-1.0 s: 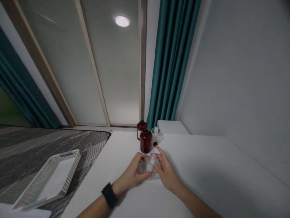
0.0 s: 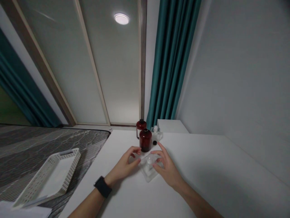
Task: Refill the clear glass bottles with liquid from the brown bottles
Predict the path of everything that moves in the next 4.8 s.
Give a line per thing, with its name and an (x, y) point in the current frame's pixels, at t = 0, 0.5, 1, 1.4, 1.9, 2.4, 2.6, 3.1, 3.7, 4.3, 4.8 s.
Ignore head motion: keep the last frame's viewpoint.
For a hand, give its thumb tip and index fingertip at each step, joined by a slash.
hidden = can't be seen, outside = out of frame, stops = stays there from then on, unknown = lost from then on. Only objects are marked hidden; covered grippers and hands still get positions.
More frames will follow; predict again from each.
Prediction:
small black screw cap: (155, 143) (155, 143) (155, 143) (155, 143) (155, 143) (155, 143) (155, 143) (155, 142) (160, 132) (153, 133) (149, 136)
left hand: (141, 160)/(143, 151) (140, 164)/(143, 153) (145, 173)/(146, 155) (144, 172)/(146, 156) (139, 142)/(139, 136) (148, 137)/(147, 130) (148, 137)/(147, 130) (148, 140)/(147, 132) (151, 144)/(151, 134) (148, 142)/(147, 137) (148, 142)/(147, 138)
right hand: (152, 164)/(157, 143) (155, 165)/(156, 145) (152, 169)/(152, 149) (162, 157)/(158, 148) (161, 158)/(157, 149) (162, 158)/(157, 149) (161, 154)/(156, 146) (155, 144)/(154, 141) (160, 135)/(158, 131) (154, 135)/(153, 133) (152, 138)/(150, 135)

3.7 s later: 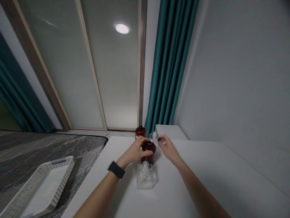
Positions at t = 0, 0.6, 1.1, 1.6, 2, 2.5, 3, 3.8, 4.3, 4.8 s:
small black screw cap: (159, 140) (153, 141) (149, 144) stops
left hand: (151, 152)/(150, 142) (147, 151)/(147, 145) (147, 150)/(147, 147) (146, 147)/(149, 142) (145, 146)/(150, 144) (141, 146)/(150, 143) (144, 145)/(150, 143) (146, 140)/(148, 141) (150, 143)/(151, 142) (151, 147)/(149, 146)
right hand: (159, 142)/(157, 139) (154, 143)/(153, 141) (151, 146)/(149, 143) (155, 145)/(150, 143) (154, 146)/(150, 144) (152, 151)/(150, 136) (152, 151)/(150, 135) (150, 156)/(152, 138) stops

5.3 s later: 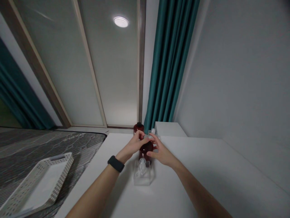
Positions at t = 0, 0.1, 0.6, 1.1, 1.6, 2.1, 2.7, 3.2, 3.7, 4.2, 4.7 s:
brown bottle with white label: (146, 150) (146, 150) (147, 150) (146, 150) (146, 150) (146, 149) (144, 150) (143, 150) (145, 149) (141, 148) (122, 143)
small black screw cap: (147, 141) (147, 141) (147, 140) (147, 141) (146, 141) (147, 139) (145, 140) (145, 140) (146, 139) (142, 138) (121, 133)
left hand: (149, 138)/(144, 138) (148, 137)/(144, 138) (148, 142)/(146, 140) (148, 142)/(146, 143) (147, 142)/(146, 143) (147, 148)/(149, 137) (144, 148)/(147, 138) (146, 149)/(146, 142) (147, 148)/(148, 138) (144, 149)/(145, 138) (124, 141)/(125, 135)
right hand: (146, 154)/(148, 134) (146, 153)/(148, 134) (147, 154)/(149, 134) (147, 154)/(148, 134) (147, 154)/(148, 134) (153, 146)/(154, 131) (151, 144)/(150, 136) (149, 146)/(142, 138) (155, 141)/(148, 140) (151, 147)/(144, 146) (142, 132)/(139, 124)

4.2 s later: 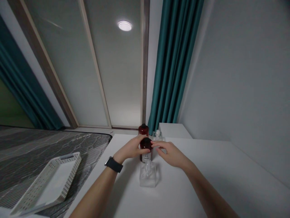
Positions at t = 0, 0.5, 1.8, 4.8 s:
brown bottle with white label: (146, 150) (126, 144) (119, 138) hidden
brown bottle with white label: (143, 130) (141, 135) (129, 138) (125, 132)
small black screw cap: (147, 140) (125, 134) (118, 128) hidden
left hand: (149, 151)/(150, 140) (129, 143)/(130, 136) (121, 148)/(118, 139) unknown
right hand: (156, 149)/(149, 148) (147, 133)/(144, 126) (128, 134)/(130, 125) (127, 143)/(130, 130)

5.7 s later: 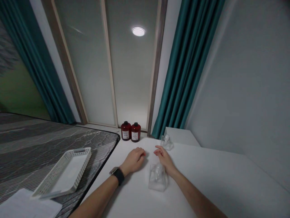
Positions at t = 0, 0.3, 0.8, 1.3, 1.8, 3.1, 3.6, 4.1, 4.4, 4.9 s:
clear square pump bottle: (158, 177) (159, 176) (157, 176) (161, 175) (158, 172) (154, 169) (152, 166) (128, 146) (121, 145) (120, 143)
clear square pump bottle: (167, 143) (167, 143) (167, 143) (167, 143) (167, 143) (170, 172) (167, 168) (139, 148) (132, 145) (131, 144)
left hand: (141, 156)/(145, 157) (152, 176)/(160, 165) (156, 187)/(155, 171) (164, 189)/(159, 174) (156, 182)/(154, 169) (152, 178)/(152, 159) (151, 171)/(150, 155) (127, 151)/(126, 143) (120, 148)/(119, 140) (119, 146)/(118, 142)
right hand: (158, 151)/(154, 147) (167, 163)/(162, 160) (165, 174)/(160, 168) (164, 175)/(160, 170) (171, 168)/(167, 162) (174, 179)/(172, 161) (168, 175)/(169, 158) (139, 153)/(142, 142) (131, 148)/(135, 138) (129, 148)/(134, 136)

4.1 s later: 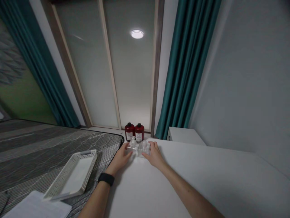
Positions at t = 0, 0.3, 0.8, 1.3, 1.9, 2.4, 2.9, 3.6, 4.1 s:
clear square pump bottle: (133, 147) (126, 146) (125, 145) stops
clear square pump bottle: (144, 149) (136, 146) stops
left hand: (132, 152)/(131, 144) (125, 149)/(123, 142) (124, 148)/(122, 144) (123, 148)/(122, 145) (122, 149)/(122, 144) (121, 149)/(123, 144) (135, 150)/(137, 150) (166, 174)/(170, 171) (163, 174)/(168, 174)
right hand: (144, 154)/(147, 143) (136, 149)/(139, 139) (134, 149)/(139, 137) (135, 149)/(137, 138) (137, 151)/(139, 138) (139, 152)/(139, 141) (148, 155)/(146, 144) (181, 163)/(177, 159) (176, 166)/(172, 162)

